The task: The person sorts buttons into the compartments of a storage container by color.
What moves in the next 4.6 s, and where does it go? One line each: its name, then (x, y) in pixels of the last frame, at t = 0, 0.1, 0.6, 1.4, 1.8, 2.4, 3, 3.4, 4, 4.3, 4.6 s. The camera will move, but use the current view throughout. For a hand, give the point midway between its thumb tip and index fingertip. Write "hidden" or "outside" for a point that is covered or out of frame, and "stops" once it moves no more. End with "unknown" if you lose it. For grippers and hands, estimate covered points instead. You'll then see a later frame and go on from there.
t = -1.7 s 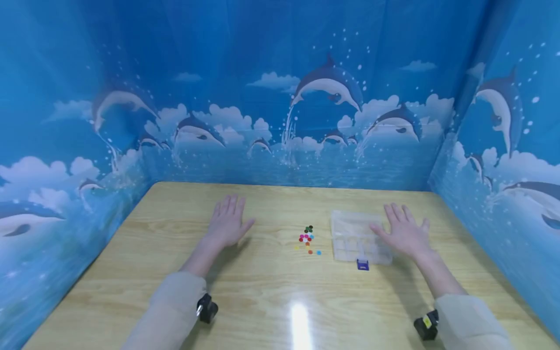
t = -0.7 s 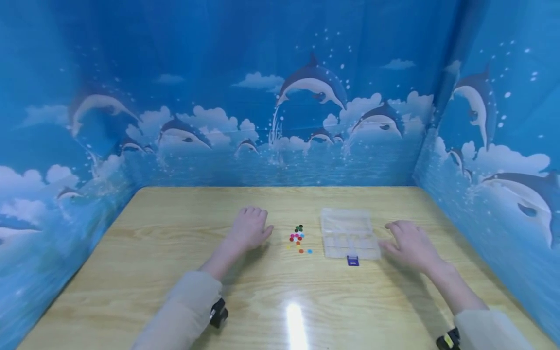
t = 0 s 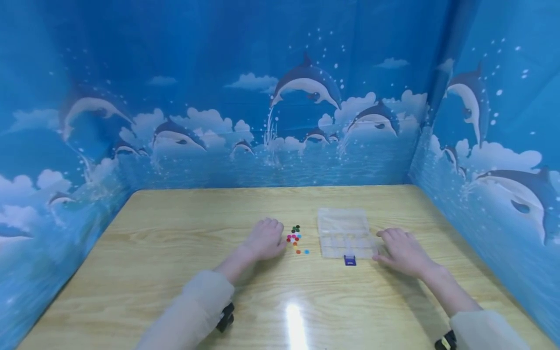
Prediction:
pink button: (290, 236) (290, 236) hidden hidden hidden (292, 237) (292, 237) (292, 234) (293, 230) (306, 225) (317, 225)
left hand: (283, 238) (285, 239) (288, 235) (290, 236) (290, 237) (289, 238) (290, 238) (290, 239) (289, 232) (304, 226) (315, 226)

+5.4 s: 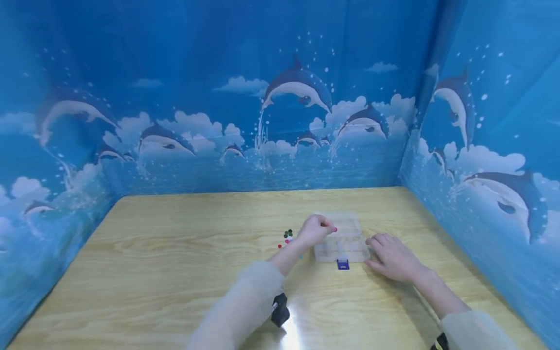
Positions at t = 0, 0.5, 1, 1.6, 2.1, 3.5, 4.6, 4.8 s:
pink button: (335, 229) (350, 233) (356, 235) (358, 239) hidden (356, 248) stops
left hand: (334, 230) (348, 234) (355, 236) (357, 240) (356, 239) (308, 217) (279, 231) (282, 235)

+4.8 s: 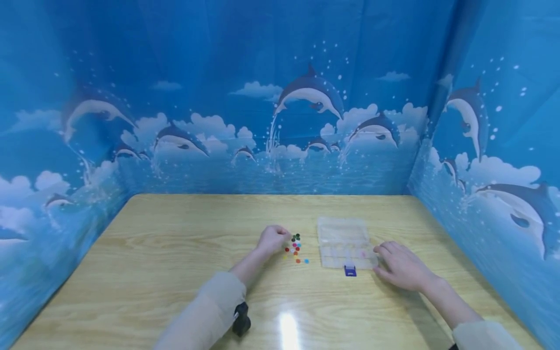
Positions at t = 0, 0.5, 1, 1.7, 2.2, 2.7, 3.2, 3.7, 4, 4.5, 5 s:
pink button: (294, 245) (294, 245) (295, 245) (295, 245) (295, 245) (300, 241) (313, 234) (326, 234) (330, 233) (343, 232) (352, 238)
left hand: (290, 238) (291, 241) (295, 245) (294, 246) (293, 246) (297, 242) (312, 235) (325, 234) (329, 234) (341, 232) (351, 238)

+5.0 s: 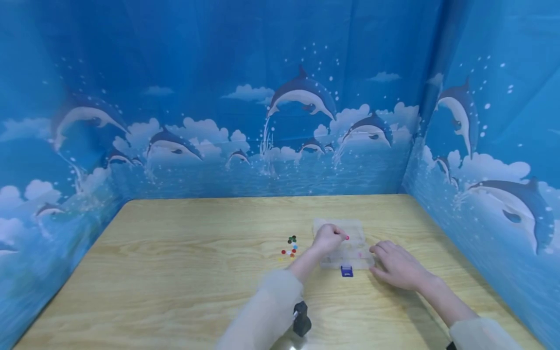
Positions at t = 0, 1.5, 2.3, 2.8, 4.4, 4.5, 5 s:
pink button: (347, 238) (362, 245) hidden hidden (360, 256) stops
left hand: (346, 239) (359, 247) (358, 242) (351, 232) (303, 231) (301, 232) (293, 240)

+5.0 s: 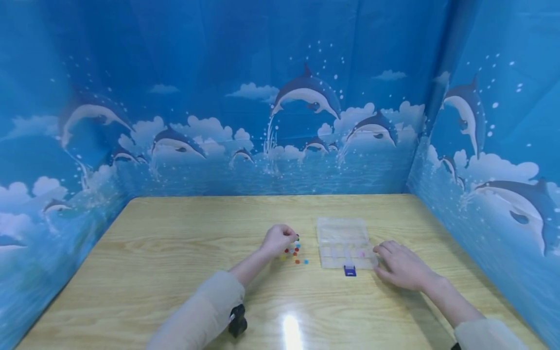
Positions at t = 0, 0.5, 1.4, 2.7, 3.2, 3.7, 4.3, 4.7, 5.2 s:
red button: (297, 250) (297, 250) (297, 250) (296, 248) (297, 244) (303, 237) (325, 241) (339, 246) (352, 247)
left hand: (296, 238) (295, 244) (297, 249) (295, 248) (295, 244) (301, 237) (324, 242) (338, 245) (351, 247)

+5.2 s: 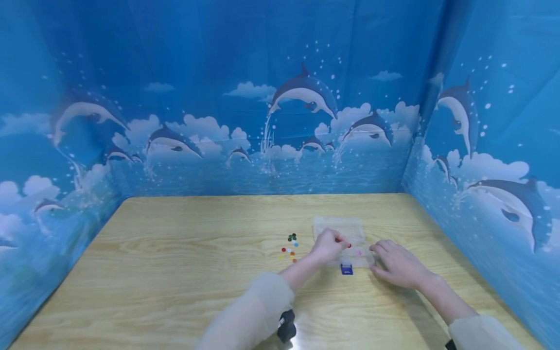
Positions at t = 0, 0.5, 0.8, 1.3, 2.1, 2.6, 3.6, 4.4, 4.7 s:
red button: (349, 246) (357, 248) (360, 250) (365, 253) hidden hidden (359, 260) stops
left hand: (348, 246) (355, 249) (358, 251) (363, 253) (363, 251) (360, 246) (344, 241) (316, 227) (304, 226)

